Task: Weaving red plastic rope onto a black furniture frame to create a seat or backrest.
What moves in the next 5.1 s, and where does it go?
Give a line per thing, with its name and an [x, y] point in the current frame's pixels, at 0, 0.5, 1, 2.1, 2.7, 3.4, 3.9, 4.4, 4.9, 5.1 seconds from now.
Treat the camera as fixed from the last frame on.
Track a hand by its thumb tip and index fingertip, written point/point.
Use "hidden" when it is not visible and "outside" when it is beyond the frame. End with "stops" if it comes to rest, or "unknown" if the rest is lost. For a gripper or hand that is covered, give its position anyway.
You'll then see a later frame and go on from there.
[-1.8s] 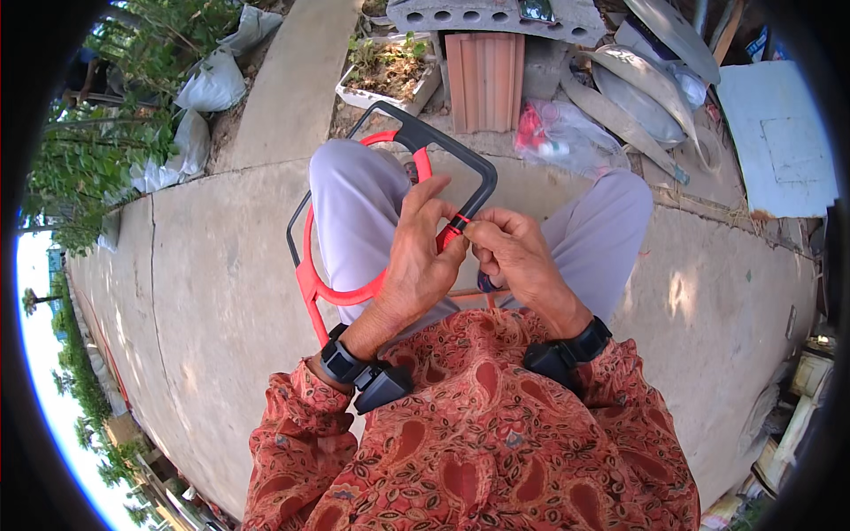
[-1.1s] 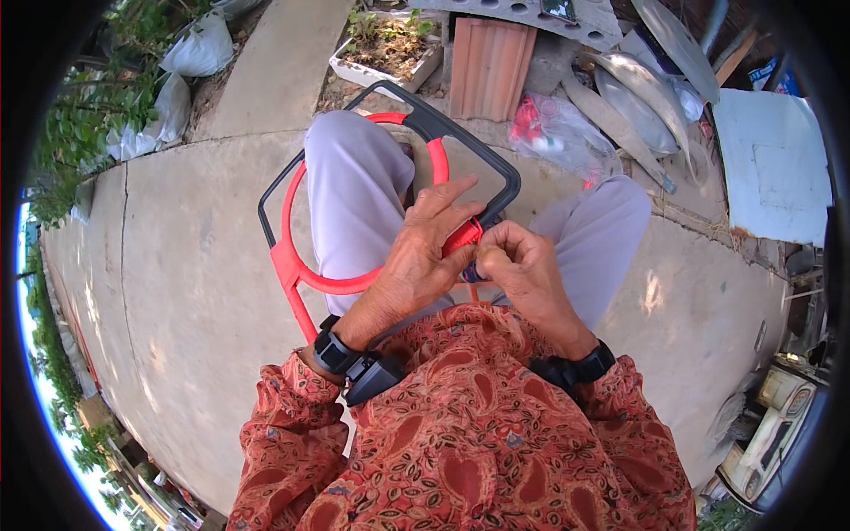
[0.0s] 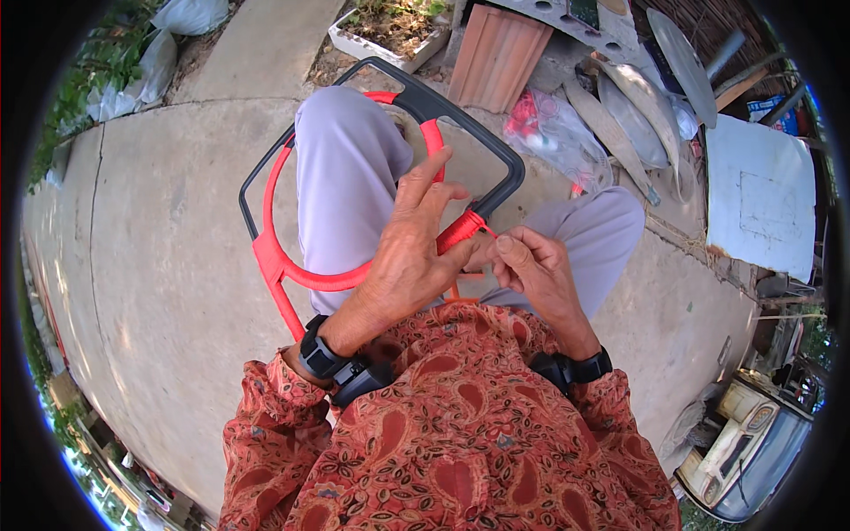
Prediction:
black furniture frame wrapped with red rope: [436, 154] [390, 140] [270, 178] [346, 142] [371, 122] [393, 121] [378, 120] [374, 131] [411, 131] [418, 127]
left hand: [466, 243]/[465, 200] [388, 161]/[393, 146] [285, 151]/[317, 135] [358, 147]/[385, 134] [379, 136]/[402, 132] [412, 139]/[431, 128] [392, 152]/[412, 138] [382, 157]/[404, 139] [420, 152]/[435, 139] [422, 156]/[437, 141]
right hand: [500, 242]/[492, 251] [474, 142]/[443, 140] [304, 175]/[284, 166] [387, 147]/[332, 166] [413, 150]/[414, 135] [448, 152]/[464, 142] [436, 158]/[447, 150] [423, 179]/[430, 166] [470, 139]/[463, 138] [489, 140]/[474, 147]

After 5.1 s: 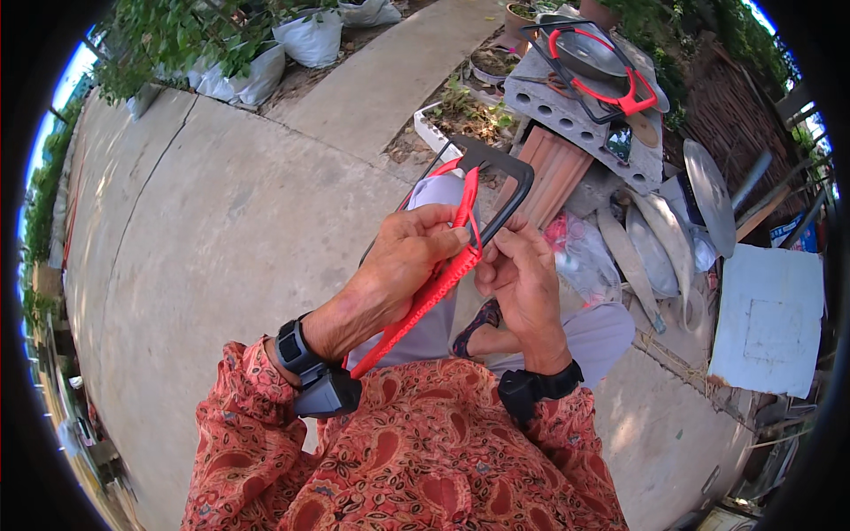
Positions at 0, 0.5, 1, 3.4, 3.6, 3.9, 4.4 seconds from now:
black furniture frame wrapped with red rope: [465, 210] [471, 214] [466, 230] [432, 226] [442, 237] [506, 261] [479, 292]
left hand: [463, 228]/[475, 222] [478, 229]/[478, 226] [492, 243]/[518, 256] [448, 232]/[465, 246] [464, 247]/[476, 264] [522, 299]/[514, 307] [481, 256]/[473, 237]
right hand: [507, 228]/[497, 232] [506, 271]/[514, 259] [544, 282]/[541, 275] unknown

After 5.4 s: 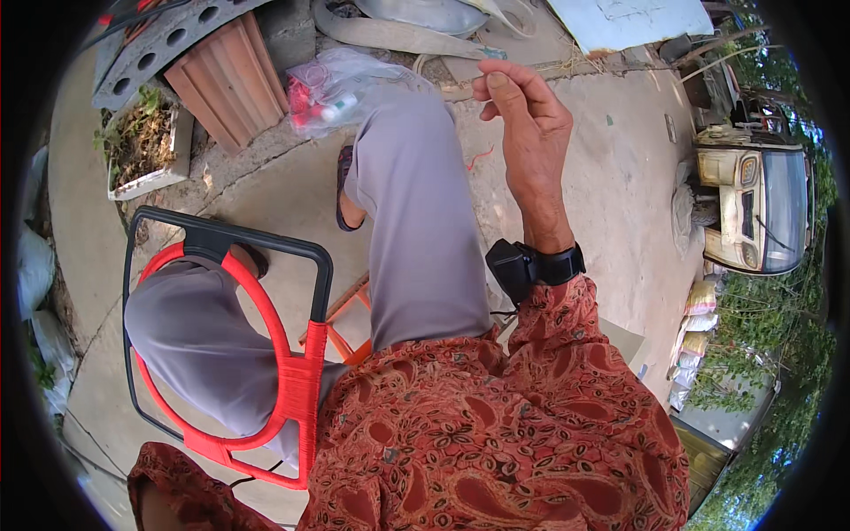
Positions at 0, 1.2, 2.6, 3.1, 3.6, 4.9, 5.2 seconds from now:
bundle of red plastic rope: [300, 101] [300, 101] [300, 94] [312, 80] [387, 79] [315, 77] [332, 79]
translucent plastic bag: [352, 90] [355, 96] [343, 99] [354, 89] [423, 94] [348, 88] [355, 81]
left hand: outside [164, 295]/[178, 286] [137, 254]/[142, 256] [138, 223]/[139, 232] [141, 202]/[138, 216] [98, 238]/[87, 263] [76, 288]/[71, 319]
right hand: [492, 77]/[480, 69] [384, 101]/[394, 92] [289, 129]/[284, 123] [308, 89]/[299, 95] [338, 120]/[326, 114] [311, 77]/[302, 81] [330, 96]/[340, 91]

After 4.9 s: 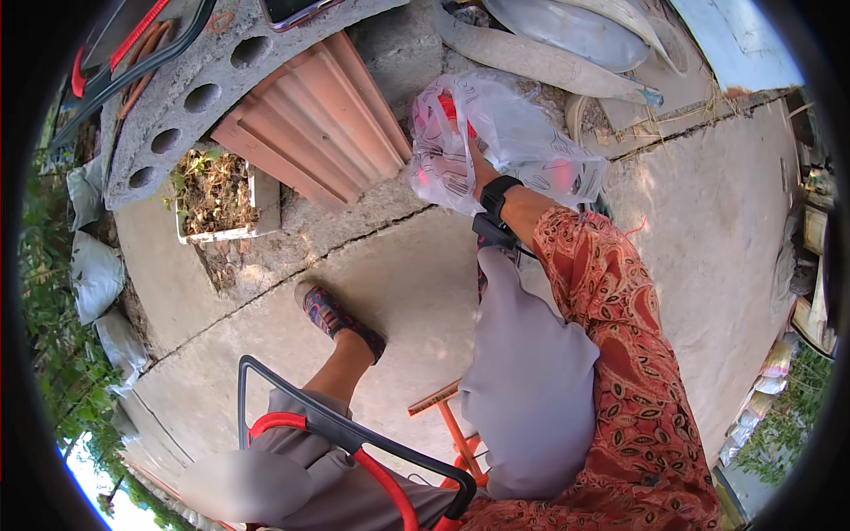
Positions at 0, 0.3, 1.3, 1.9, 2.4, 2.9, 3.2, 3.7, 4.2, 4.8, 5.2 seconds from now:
black furniture frame wrapped with red rope: [388, 485] [388, 485] [388, 485] [388, 485] [388, 485] [388, 485] [388, 485] [388, 485] [388, 485] [362, 477] [347, 484]
bundle of red plastic rope: [452, 117] [476, 121] [707, 400] [551, 500] [801, 402] [514, 450] [534, 439] [528, 432] [471, 443] [478, 440] [480, 439]
translucent plastic bag: [498, 139] [508, 129] [481, 163] stops
right hand: [447, 119]/[432, 119] [473, 148]/[485, 138] [786, 436]/[737, 492] outside unknown

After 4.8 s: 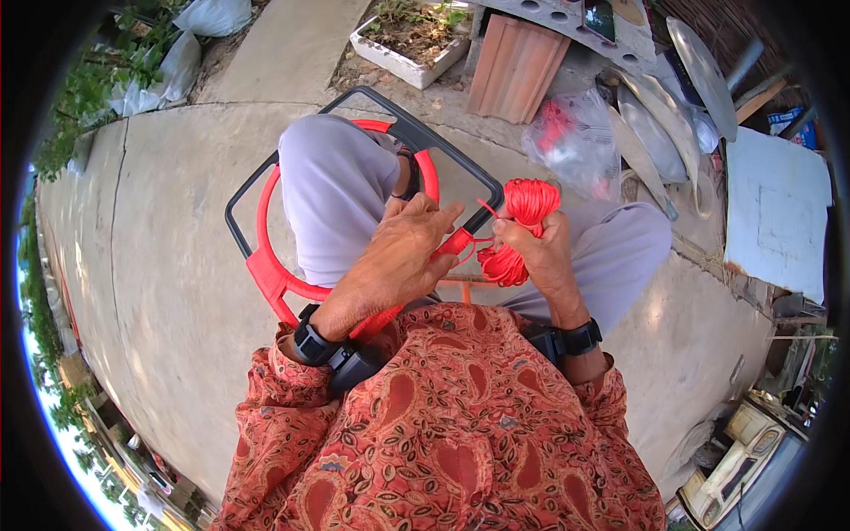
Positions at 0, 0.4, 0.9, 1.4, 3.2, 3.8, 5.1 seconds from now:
black furniture frame wrapped with red rope: [430, 191] [425, 180] [398, 140] [390, 153] [394, 178] [391, 171] [414, 177]
bundle of red plastic rope: [518, 230] [526, 226] [523, 208] [481, 192] [461, 207] [456, 185] [503, 218]
left hand: [446, 254]/[460, 205] [456, 240]/[465, 199] [395, 211]/[410, 154] [379, 207]/[383, 187] [399, 199]/[396, 160] [392, 201]/[395, 153] [469, 194]/[468, 196]
right hand: [497, 224]/[500, 226] [506, 221]/[508, 219] [492, 219]/[498, 208] [447, 209]/[456, 196] [442, 197]/[440, 199] [433, 170]/[432, 172] [481, 209]/[480, 202]

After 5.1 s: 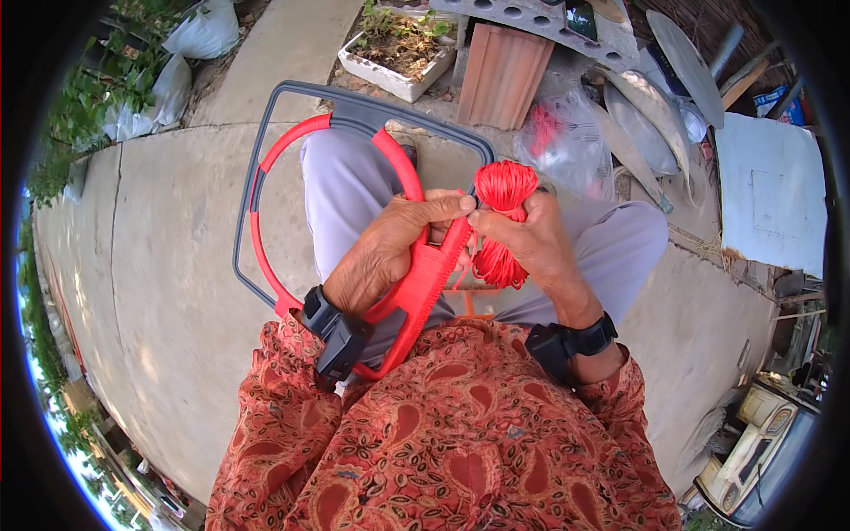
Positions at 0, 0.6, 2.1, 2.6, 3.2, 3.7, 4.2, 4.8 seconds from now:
black furniture frame wrapped with red rope: [413, 189] [382, 197] [407, 199] [393, 201] [421, 185] [412, 182] [411, 185] [392, 181]
bundle of red plastic rope: [502, 222] [543, 254] [532, 232] [512, 227] [483, 203] [531, 238] [522, 227] [498, 221]
left hand: [467, 200]/[466, 203] [400, 202]/[419, 220] [430, 204]/[440, 226] [408, 210]/[421, 233] [467, 205]/[463, 210] [451, 202]/[447, 211] [452, 197]/[445, 209] [418, 186]/[416, 203]
right hand: [480, 214]/[478, 208] [528, 248]/[518, 236] [539, 213]/[518, 202] [509, 220]/[491, 187] [490, 197]/[477, 173] [523, 215]/[506, 195] [491, 220]/[497, 206] [462, 234]/[465, 219]

